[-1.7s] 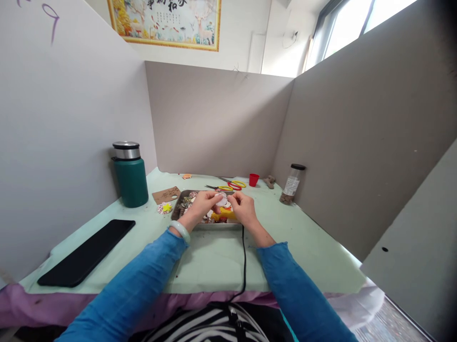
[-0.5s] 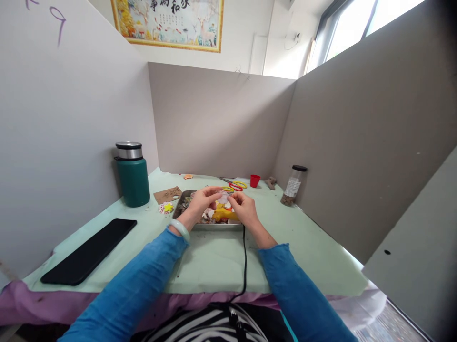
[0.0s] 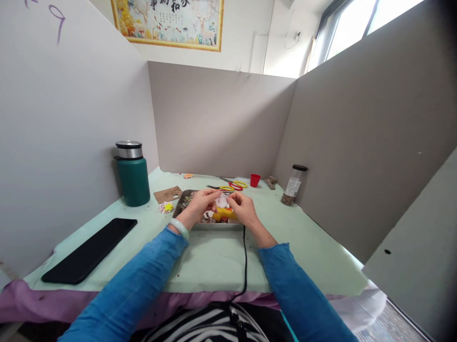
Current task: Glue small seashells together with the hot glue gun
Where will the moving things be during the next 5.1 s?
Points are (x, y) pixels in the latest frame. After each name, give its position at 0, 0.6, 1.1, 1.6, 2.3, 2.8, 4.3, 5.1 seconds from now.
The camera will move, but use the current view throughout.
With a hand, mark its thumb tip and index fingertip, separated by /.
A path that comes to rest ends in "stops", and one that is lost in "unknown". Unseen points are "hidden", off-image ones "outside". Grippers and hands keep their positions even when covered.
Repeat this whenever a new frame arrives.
white and red patterned seashell piece: (223, 200) (223, 200) (224, 201) (223, 203) (223, 202) (221, 203) (231, 202) (232, 203)
left hand: (223, 193)/(222, 196) (223, 193)/(223, 198) (225, 194)/(225, 199) (225, 195)/(224, 201) (225, 196)/(225, 199) (224, 196)/(221, 199) (231, 194)/(231, 196) (232, 198)/(232, 197)
right hand: (229, 199)/(230, 203) (228, 196)/(230, 199) (230, 195)/(232, 199) (229, 196)/(230, 199) (230, 196)/(229, 198) (228, 198)/(227, 201) (233, 208)/(233, 202) (233, 208)/(232, 194)

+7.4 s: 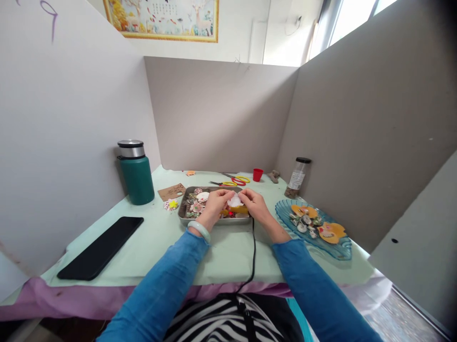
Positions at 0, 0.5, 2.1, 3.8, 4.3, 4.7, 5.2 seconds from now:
white and red patterned seashell piece: (236, 200) (237, 197) (235, 201) hidden (229, 193) (226, 196) (222, 195)

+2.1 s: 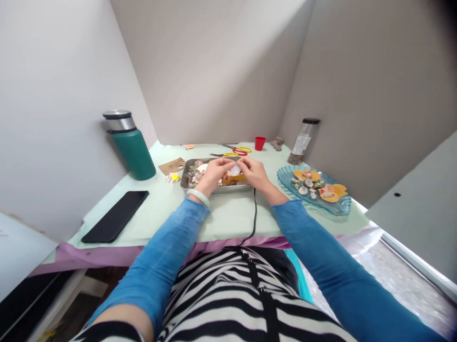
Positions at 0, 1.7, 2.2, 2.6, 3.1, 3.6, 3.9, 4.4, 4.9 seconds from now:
white and red patterned seashell piece: (234, 169) hidden (227, 160) (225, 165) (221, 164) (223, 165) stops

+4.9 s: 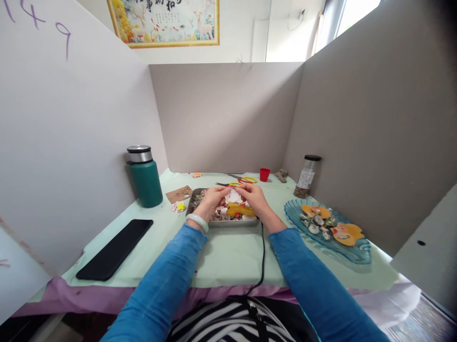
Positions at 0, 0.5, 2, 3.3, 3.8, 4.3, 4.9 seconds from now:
white and red patterned seashell piece: (233, 196) (234, 196) (232, 199) (231, 193) (232, 192) (220, 187) (216, 184)
blue shell-shaped plate: (327, 230) (327, 230) (327, 230) (327, 230) (324, 227) (297, 206) (265, 182)
left hand: (234, 189)/(233, 193) (233, 189)/(232, 192) (235, 191)/(232, 195) (234, 191)/(229, 195) (234, 191)/(229, 195) (220, 185)/(218, 188) (216, 183)/(215, 185)
right hand: (237, 189)/(237, 190) (236, 188)/(237, 190) (236, 192)/(236, 193) (247, 193)/(247, 192) (343, 234)/(361, 234) unknown

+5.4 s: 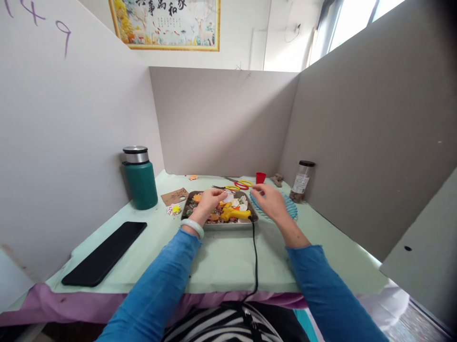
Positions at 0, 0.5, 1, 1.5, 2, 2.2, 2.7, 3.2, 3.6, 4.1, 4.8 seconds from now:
right hand: (256, 191)/(255, 188) (235, 196)/(233, 198) (234, 194)/(232, 198) (235, 195)/(235, 202) (235, 196)/(234, 191) (236, 196)/(235, 195) (239, 192)/(237, 195) stops

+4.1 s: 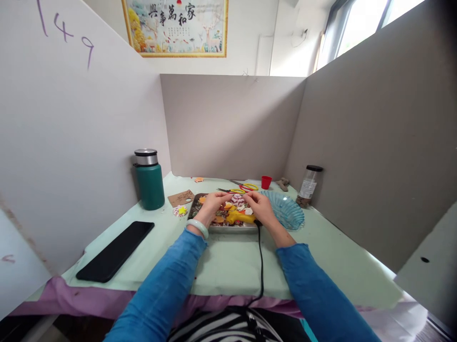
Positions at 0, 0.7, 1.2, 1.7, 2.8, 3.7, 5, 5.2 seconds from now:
white and red patterned seashell piece: (238, 200) (238, 200) (239, 201) (236, 200) (268, 194) (276, 203) stops
yellow hot glue gun: (239, 217) (239, 217) (239, 217) (239, 217) (239, 217) (239, 215) (249, 192) (249, 192)
left hand: (234, 196)/(232, 197) (234, 195)/(232, 198) (235, 194)/(232, 198) (231, 194)/(229, 196) (235, 195)/(233, 198) (233, 197)/(232, 202) (216, 215)/(220, 213) (204, 213)/(210, 208)
right hand: (244, 196)/(244, 201) (245, 195)/(245, 199) (245, 195)/(246, 201) (246, 196)/(243, 200) (272, 191)/(272, 194) (251, 213)/(244, 212) (244, 200)/(246, 196) (245, 200)/(246, 196)

